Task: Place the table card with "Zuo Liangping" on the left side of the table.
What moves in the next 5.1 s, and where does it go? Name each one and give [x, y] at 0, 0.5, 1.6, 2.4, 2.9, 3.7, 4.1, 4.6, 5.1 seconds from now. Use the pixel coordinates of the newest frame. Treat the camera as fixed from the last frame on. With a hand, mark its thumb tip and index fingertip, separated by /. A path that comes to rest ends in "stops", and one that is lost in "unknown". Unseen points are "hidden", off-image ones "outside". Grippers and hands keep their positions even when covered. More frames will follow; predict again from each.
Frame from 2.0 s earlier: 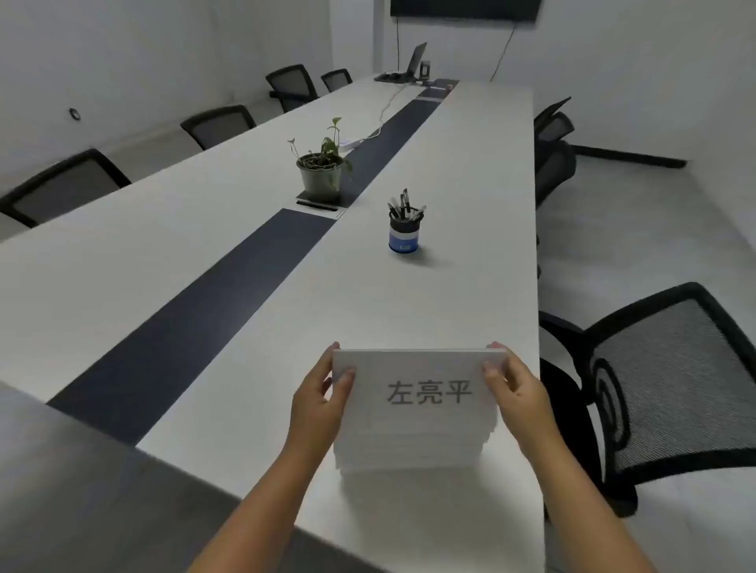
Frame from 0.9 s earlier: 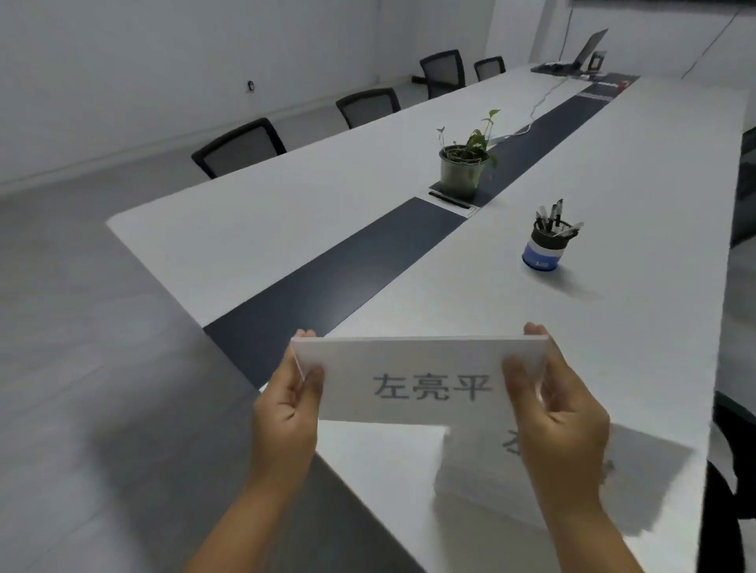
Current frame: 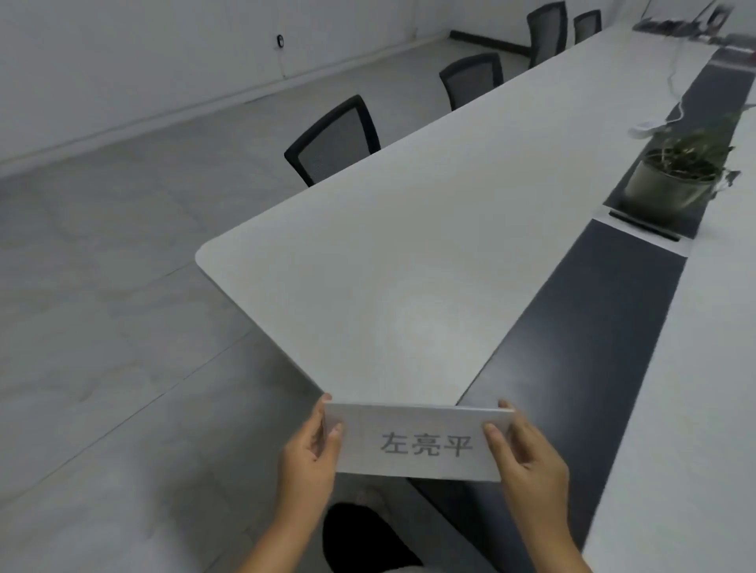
name card 左亮平 (Zuo Liangping): [416, 443] [330, 306] [336, 294] [504, 371] [544, 404] [555, 404] [559, 397] [564, 385] [564, 386]
left hand: [337, 426]/[327, 393] [280, 266]/[287, 248] [304, 250]/[314, 241] [456, 320]/[463, 307] [494, 344]/[506, 333] [505, 344]/[519, 335] [511, 333]/[522, 323] [516, 325]/[526, 316] [519, 329]/[523, 304]
right hand: [483, 430]/[494, 401] [367, 294]/[386, 284] [371, 293]/[392, 292] [592, 395]/[606, 388] [627, 433]/[651, 429] [643, 434]/[660, 427] [646, 428]/[664, 421] [651, 411]/[670, 403] [649, 412]/[680, 410]

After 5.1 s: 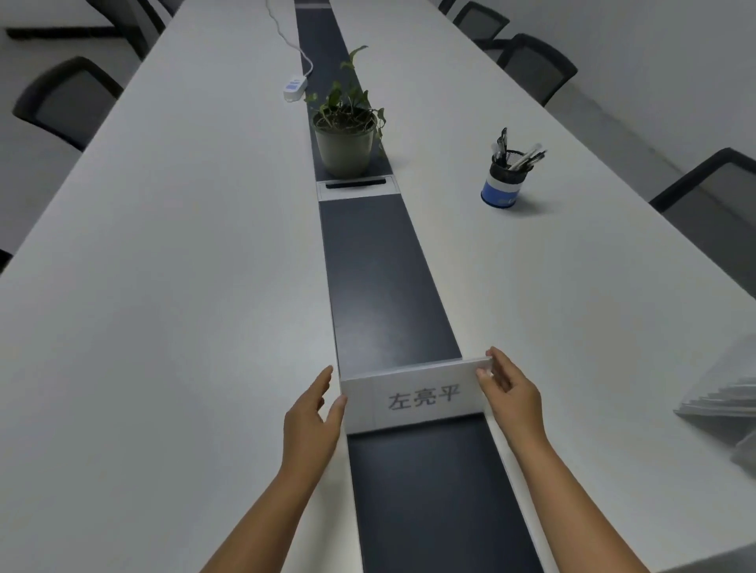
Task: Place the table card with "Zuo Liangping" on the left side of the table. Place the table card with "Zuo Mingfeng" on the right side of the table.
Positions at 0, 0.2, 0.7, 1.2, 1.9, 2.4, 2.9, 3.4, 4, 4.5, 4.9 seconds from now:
stack of name cards including 余世芬 (Yu Shifen): [723, 396] [723, 396] [723, 396] outside outside outside outside outside outside outside outside
left hand: [346, 394]/[330, 361] [364, 439]/[361, 404] [701, 491]/[716, 465] outside/[754, 364] outside outside unknown
right hand: [477, 371]/[487, 346] [499, 413]/[516, 382] outside outside outside outside outside outside outside outside outside

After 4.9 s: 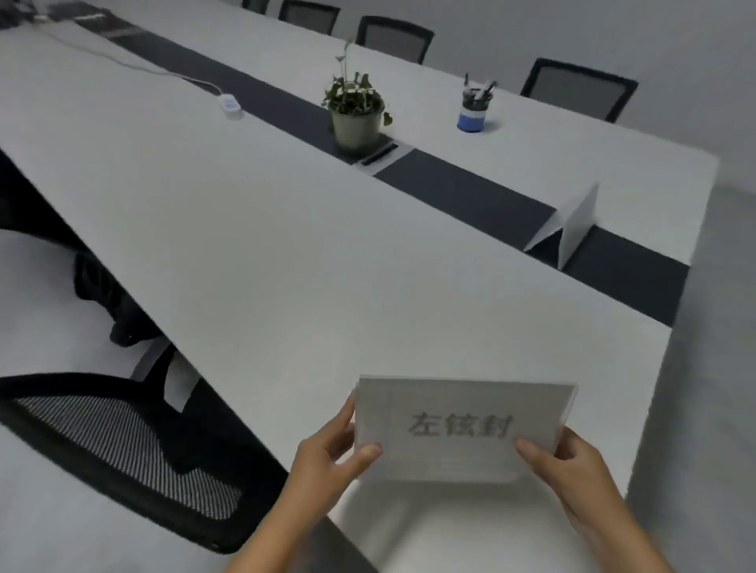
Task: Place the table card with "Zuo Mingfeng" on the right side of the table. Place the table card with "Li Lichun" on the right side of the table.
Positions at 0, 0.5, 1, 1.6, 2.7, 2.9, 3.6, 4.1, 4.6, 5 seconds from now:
name card 左铉封 (Zuo Mingfeng): [461, 425] [438, 427] [426, 409] [260, 278] [317, 280] [318, 273] [327, 279] stops
stack of name cards including 余世芬 (Yu Shifen): [449, 471] [430, 477] [429, 486] stops
left hand: [384, 449]/[363, 387] [350, 408]/[340, 351] [338, 366]/[358, 333] [204, 242]/[204, 212] [282, 241]/[290, 235] [295, 237]/[287, 228] [299, 246]/[302, 235] [300, 246]/[303, 236] [268, 266]/[275, 238] [298, 379]/[313, 355]
right hand: [504, 442]/[510, 421] [515, 446]/[538, 406] [519, 413]/[529, 392] [301, 290]/[336, 262] [349, 290]/[375, 288] [346, 289]/[378, 291] [358, 286]/[383, 288] [358, 286]/[384, 288] [330, 275]/[366, 263] [356, 295]/[358, 272]

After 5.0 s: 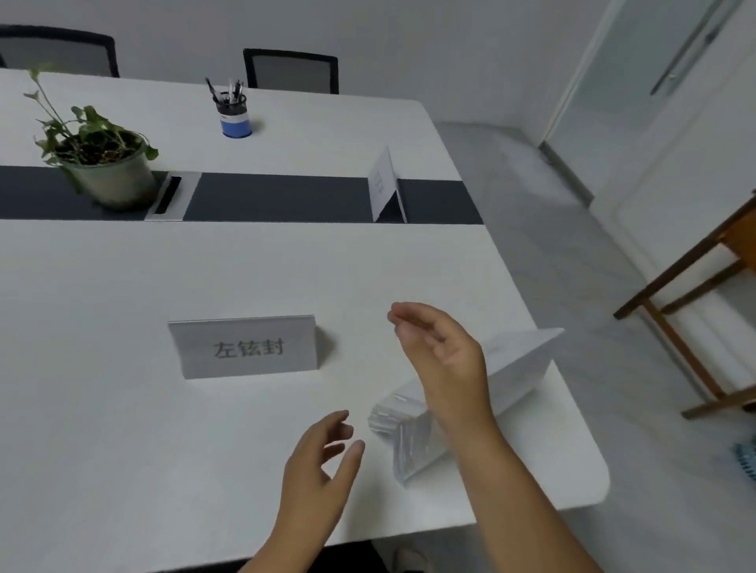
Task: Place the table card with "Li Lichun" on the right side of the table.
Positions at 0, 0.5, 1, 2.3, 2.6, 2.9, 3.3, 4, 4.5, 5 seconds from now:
name card 李利春 (Li Lichun): [502, 372] [502, 372] [462, 384] outside outside outside hidden outside outside outside
stack of name cards including 余世芬 (Yu Shifen): [413, 431] [413, 431] [446, 433] outside outside outside outside outside outside outside
left hand: [366, 443]/[357, 413] [447, 431]/[404, 381] [434, 412]/[419, 392] unknown
right hand: [389, 327]/[387, 306] [533, 325]/[531, 306] [512, 349]/[515, 305] outside unknown

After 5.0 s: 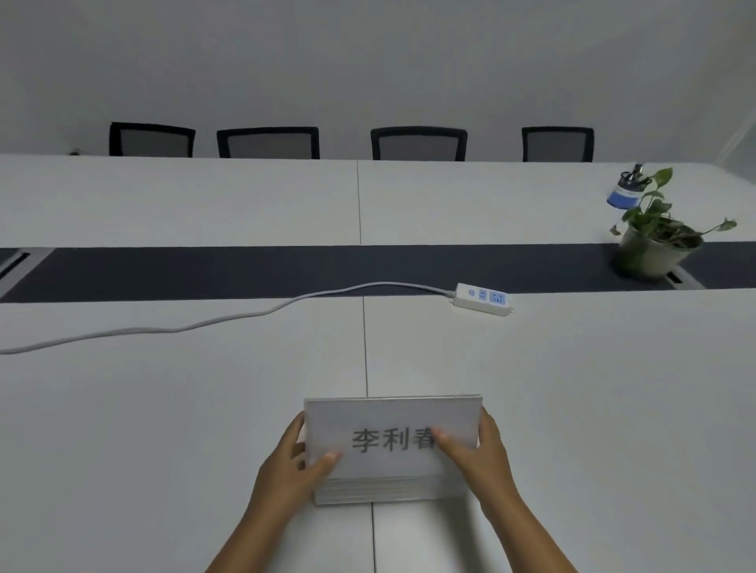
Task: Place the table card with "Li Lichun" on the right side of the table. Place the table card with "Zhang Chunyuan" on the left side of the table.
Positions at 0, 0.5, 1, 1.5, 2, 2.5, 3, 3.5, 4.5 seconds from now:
name card 李利春 (Li Lichun): [393, 437] [394, 447] [405, 455] [560, 424] [553, 470] [524, 453] [516, 437] [533, 443] [597, 409]
name card 张春源 (Zhang Chunyuan): hidden hidden hidden [368, 445] [368, 445] [368, 445] [368, 445] [368, 445] [386, 440]
stack of name cards including 余世芬 (Yu Shifen): [390, 489] [411, 458] stops
left hand: [342, 447]/[309, 401] [321, 421]/[316, 388] [308, 418]/[303, 387] [536, 396]/[498, 334] [585, 448]/[560, 400] [553, 418]/[544, 401] [541, 405]/[531, 387] [540, 409]/[531, 389] [311, 428]/[292, 395]
right hand: [426, 430]/[449, 400] [436, 420]/[452, 390] [457, 402]/[456, 383] [686, 369]/[697, 337] [661, 422]/[689, 400] [643, 410]/[665, 390] [639, 383]/[646, 374] [642, 389]/[647, 379] [450, 412]/[455, 383]

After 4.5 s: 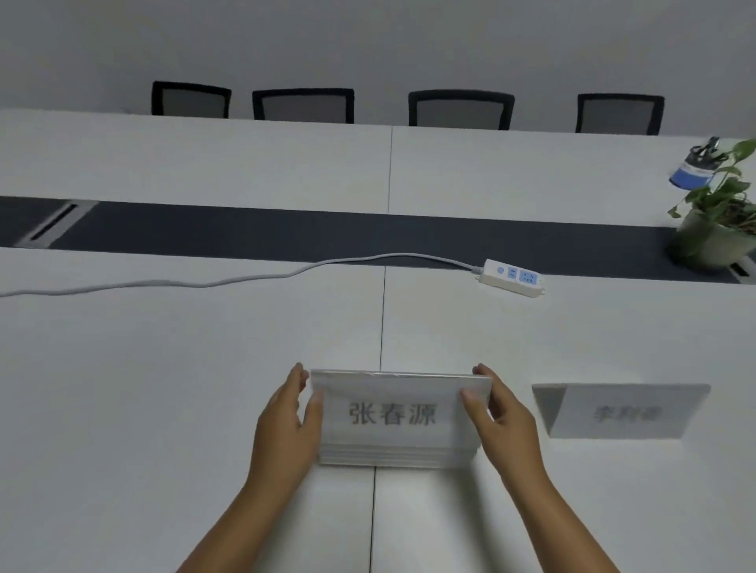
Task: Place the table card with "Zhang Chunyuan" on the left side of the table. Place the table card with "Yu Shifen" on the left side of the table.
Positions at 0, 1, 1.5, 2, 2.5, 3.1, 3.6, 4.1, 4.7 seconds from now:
name card 张春源 (Zhang Chunyuan): [396, 411] [440, 419] [271, 364] [238, 407] [242, 395] [233, 377] [221, 374] [208, 377] [196, 382]
left hand: [317, 388]/[301, 353] [362, 373]/[359, 345] [174, 355]/[153, 323] [178, 397]/[153, 367] [197, 397]/[158, 369] [192, 384]/[152, 351] [183, 384]/[142, 351] [174, 388]/[129, 356] [252, 418]/[248, 383]
right hand: [461, 388]/[471, 359] [512, 405]/[524, 385] [320, 367]/[345, 310] [265, 413]/[295, 371] [280, 383]/[300, 354] [280, 365]/[295, 343] [273, 361]/[286, 340] [263, 364]/[278, 341] [336, 379]/[342, 373]

